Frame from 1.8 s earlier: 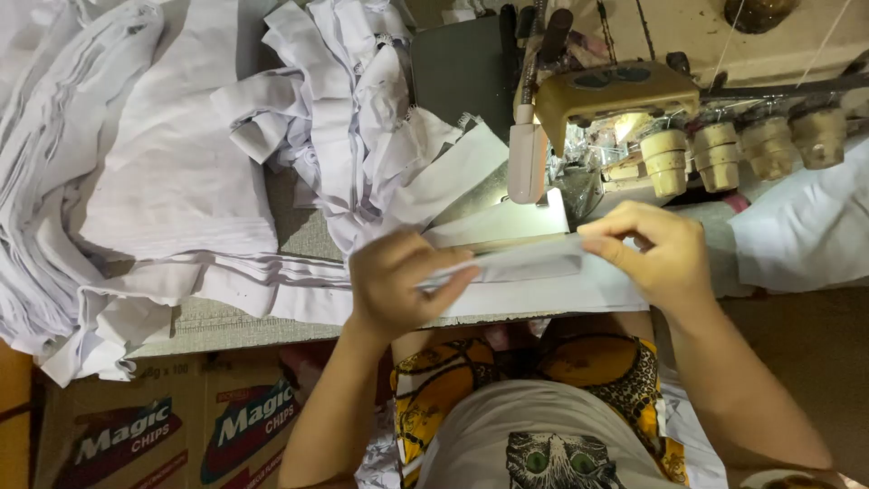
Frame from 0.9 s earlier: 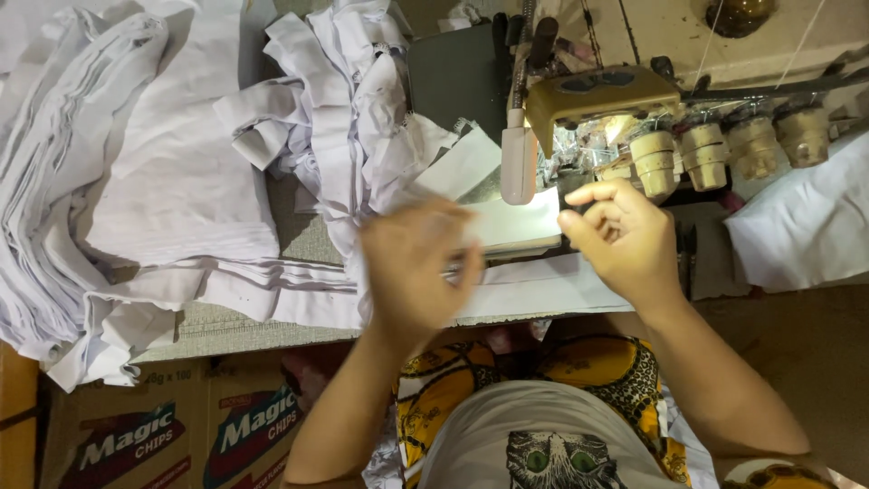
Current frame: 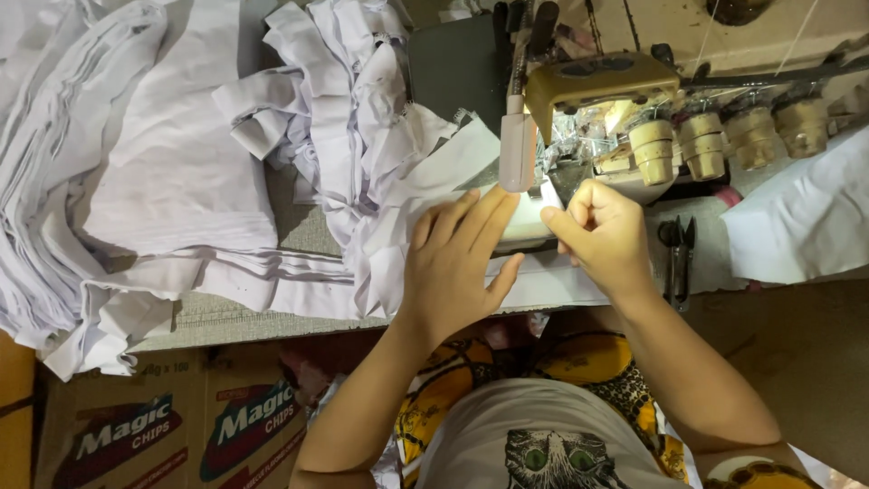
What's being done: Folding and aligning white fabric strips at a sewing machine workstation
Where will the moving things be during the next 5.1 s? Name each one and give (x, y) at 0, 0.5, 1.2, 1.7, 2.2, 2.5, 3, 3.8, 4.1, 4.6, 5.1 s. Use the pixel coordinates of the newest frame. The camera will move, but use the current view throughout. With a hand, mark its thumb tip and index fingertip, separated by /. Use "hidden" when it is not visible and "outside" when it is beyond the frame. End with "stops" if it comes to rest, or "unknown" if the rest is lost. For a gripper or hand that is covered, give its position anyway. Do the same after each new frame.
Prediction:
white fabric strip: (455, 224) (434, 167) (456, 153) (456, 153) (456, 153) hidden hidden hidden hidden hidden hidden
white fabric strip: (455, 217) (433, 161) (454, 155) stops
white fabric strip: (523, 283) (523, 283) (523, 283) (550, 275) (532, 284) (482, 222) (471, 219) stops
white fabric strip: hidden hidden hidden hidden hidden (535, 302) (535, 302) (579, 274) (590, 277) (581, 298) (578, 315)
left hand: (519, 254)/(514, 198) (512, 232)/(501, 168) (489, 231)/(482, 186) (530, 281)/(538, 264) (493, 297)/(494, 303) (473, 244)/(452, 220) (531, 280)/(509, 202) (547, 285)/(556, 251) (554, 283)/(561, 253) (602, 300)/(607, 301) (562, 290)/(566, 300)
right hand: (547, 207)/(575, 229) (548, 193)/(584, 232) (653, 278)/(646, 268) (645, 275)/(642, 262) (633, 280)/(641, 277) (550, 211)/(559, 197) (618, 228)/(626, 217) (639, 257)/(639, 255) (651, 291)/(665, 299) (623, 315)/(630, 318) (575, 317)/(580, 311)

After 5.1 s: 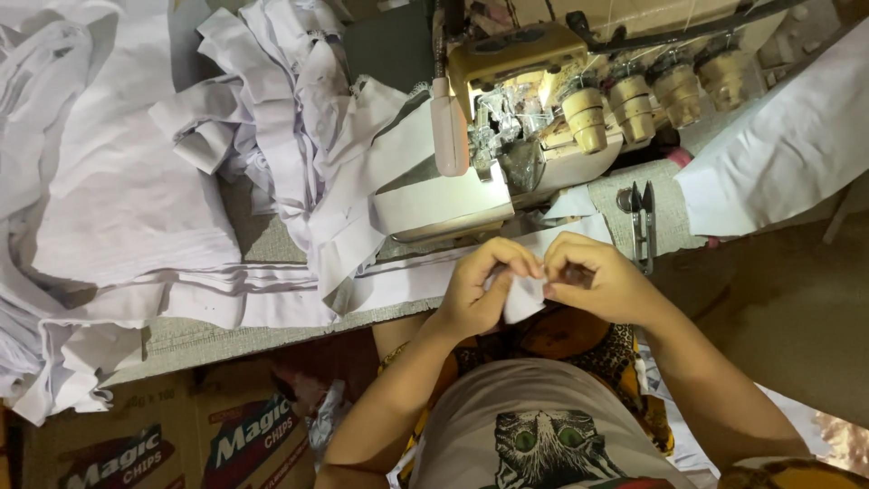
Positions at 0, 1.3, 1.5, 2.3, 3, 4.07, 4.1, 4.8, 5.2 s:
white fabric strip: (428, 205) (428, 205) (431, 204) (442, 200) (445, 200) (424, 211) (424, 211) (397, 160) (400, 170)
white fabric strip: (516, 289) (435, 261) (425, 223) (432, 202) (438, 199) (419, 206) (420, 206) (395, 155) (399, 165)
white fabric strip: hidden (458, 281) (458, 281) (458, 281) (458, 281) (458, 281) (458, 281) (492, 264) (508, 262)
left hand: (523, 268)/(527, 277) (422, 256)/(424, 252) (400, 230)/(390, 217) (473, 194)/(451, 200) (470, 197)/(452, 198) (470, 234)/(460, 185) (468, 234)/(458, 185) (459, 222)/(425, 158) (502, 284)/(515, 276)
right hand: (544, 293)/(549, 286) (526, 210)/(530, 193) (520, 184)/(519, 175) (506, 169)/(505, 162) (507, 195)/(513, 178) (505, 192)/(528, 202) (506, 192)/(529, 202) (622, 237)/(610, 234) (602, 267)/(607, 263)

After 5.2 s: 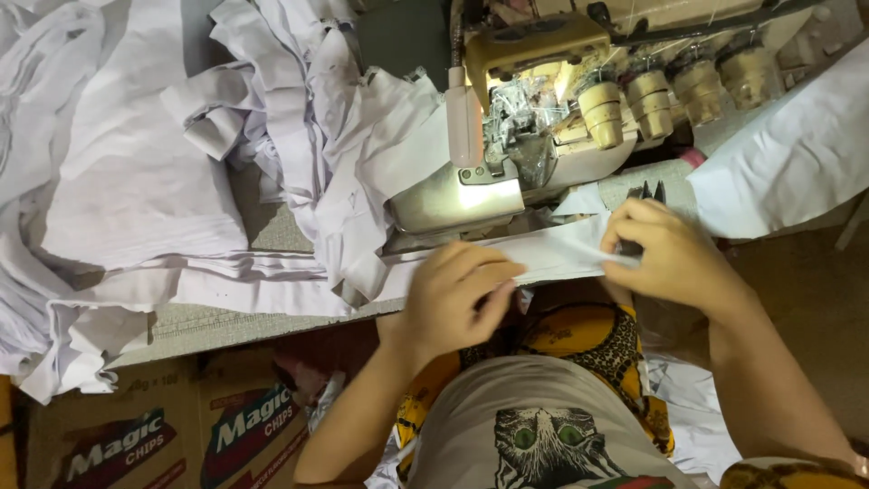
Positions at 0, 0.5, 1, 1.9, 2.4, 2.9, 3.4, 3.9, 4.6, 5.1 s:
white fabric strip: (516, 257) (506, 277) (435, 212) (436, 200) (436, 200) (436, 200) (448, 199) (452, 189) (450, 191) (438, 210)
white fabric strip: hidden hidden (516, 261) (516, 261) (530, 260) (457, 218) (444, 193) (448, 184) (447, 187) (436, 204)
left hand: (510, 279)/(523, 271) (492, 276)/(485, 281) (509, 267)/(509, 202) (508, 278)/(516, 276) (537, 275)/(544, 236) (412, 235)/(415, 247) (458, 198)/(448, 169) (479, 178)/(452, 185) (474, 183)/(456, 186) (477, 210)/(485, 189)
right hand: (610, 266)/(614, 262) (593, 301)/(605, 275) (515, 209)/(523, 163) (640, 217)/(632, 222) (616, 250)/(629, 253) (528, 186)/(537, 177) (516, 176)/(526, 167) (517, 157)/(524, 152) (518, 182)/(523, 165) (515, 206)/(511, 191)

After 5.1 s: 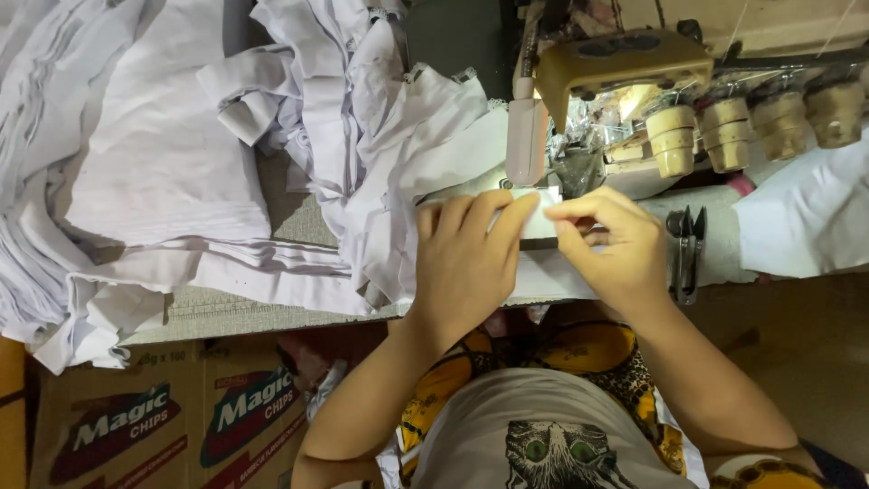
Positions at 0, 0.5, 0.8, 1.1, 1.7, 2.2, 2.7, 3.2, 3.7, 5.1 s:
white fabric strip: (475, 217) (468, 211) (462, 206) (450, 152) (456, 150) (456, 150) hidden hidden hidden hidden
white fabric strip: (475, 212) (468, 206) (462, 201) (451, 147) (459, 148) stops
white fabric strip: (530, 276) (530, 276) (530, 276) (530, 276) (517, 274) (514, 276) (513, 281) (513, 279) (510, 276) (537, 273)
left hand: (518, 222)/(529, 202) (529, 218)/(517, 181) (523, 239)/(516, 188) (519, 210)/(500, 149) (463, 238)/(430, 184) (344, 197)/(357, 170) (588, 283)/(599, 276) (589, 269)/(593, 261) (586, 269)/(586, 257) (592, 304)/(586, 300)
right hand: (556, 220)/(554, 205) (560, 194)/(577, 198) (560, 194)/(584, 216) (580, 197)/(594, 204) (639, 280)/(641, 277) (643, 274)/(643, 276) (644, 269)/(649, 262) (647, 267)/(669, 279) (650, 273)/(661, 266) (652, 291)/(648, 294)

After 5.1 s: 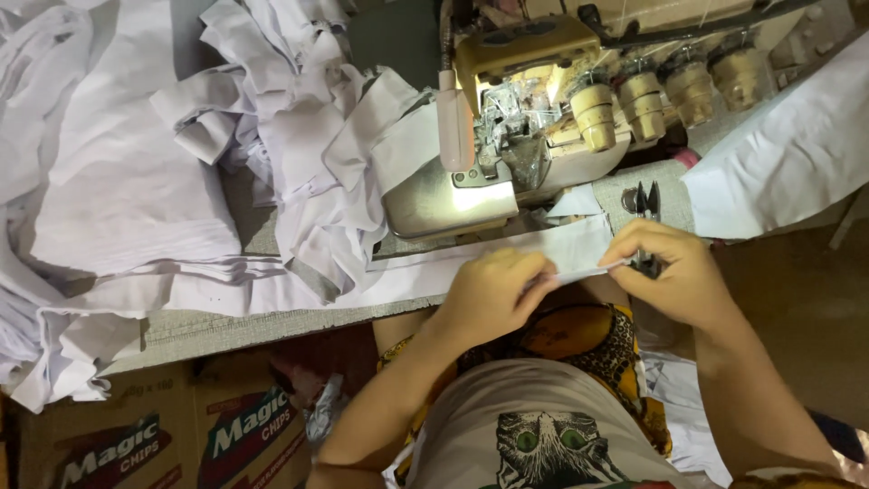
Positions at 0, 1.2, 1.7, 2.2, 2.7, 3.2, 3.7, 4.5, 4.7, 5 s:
white fabric strip: (496, 258) (439, 198) (436, 198) (436, 198) (446, 205) (447, 196) (447, 194) (434, 205) stops
white fabric strip: hidden (502, 259) (532, 257) (514, 269) (445, 205) (444, 195) (445, 191) (433, 201) stops
left hand: (552, 282)/(547, 280) (478, 245)/(471, 196) (520, 266)/(528, 243) (477, 300)/(477, 299) (473, 210)/(454, 186) (474, 183)/(444, 187) (472, 188)/(445, 186) (483, 225)/(475, 177) (488, 225)/(475, 171) (485, 220)/(470, 166)
right hand: (610, 265)/(606, 268) (614, 210)/(610, 206) (612, 244)/(613, 250) (597, 256)/(613, 248) (492, 199)/(494, 187) (506, 174)/(500, 157) (512, 191)/(514, 160) (511, 204)/(518, 171) (512, 200)/(528, 177) (509, 188)/(529, 193)

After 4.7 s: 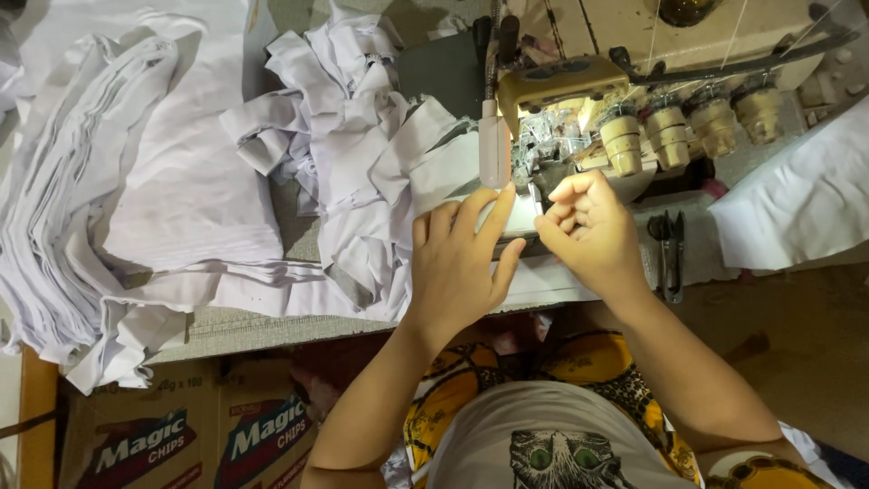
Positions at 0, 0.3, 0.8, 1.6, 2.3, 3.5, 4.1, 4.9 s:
white fabric strip: (468, 221) (470, 216) (444, 166) (453, 165) (453, 165) hidden hidden hidden
white fabric strip: (468, 217) (470, 212) (444, 160) stops
white fabric strip: (523, 284) (523, 284) (523, 284) (523, 284) (568, 270) (473, 218) stops
white fabric strip: hidden hidden hidden hidden hidden (537, 278) (537, 278) (574, 274)
left hand: (520, 239)/(510, 189) (517, 234)/(506, 184) (509, 224)/(488, 185) (468, 230)/(469, 199) (548, 279)/(554, 258) (523, 274)/(507, 211) (540, 295)/(544, 281) (577, 279)/(587, 259)
right hand: (542, 219)/(559, 198) (540, 207)/(559, 212) (549, 206)/(567, 224) (645, 268)/(634, 257) (631, 268)/(639, 267) (583, 235)/(585, 205) (628, 272)/(634, 262) (623, 274)/(631, 272)

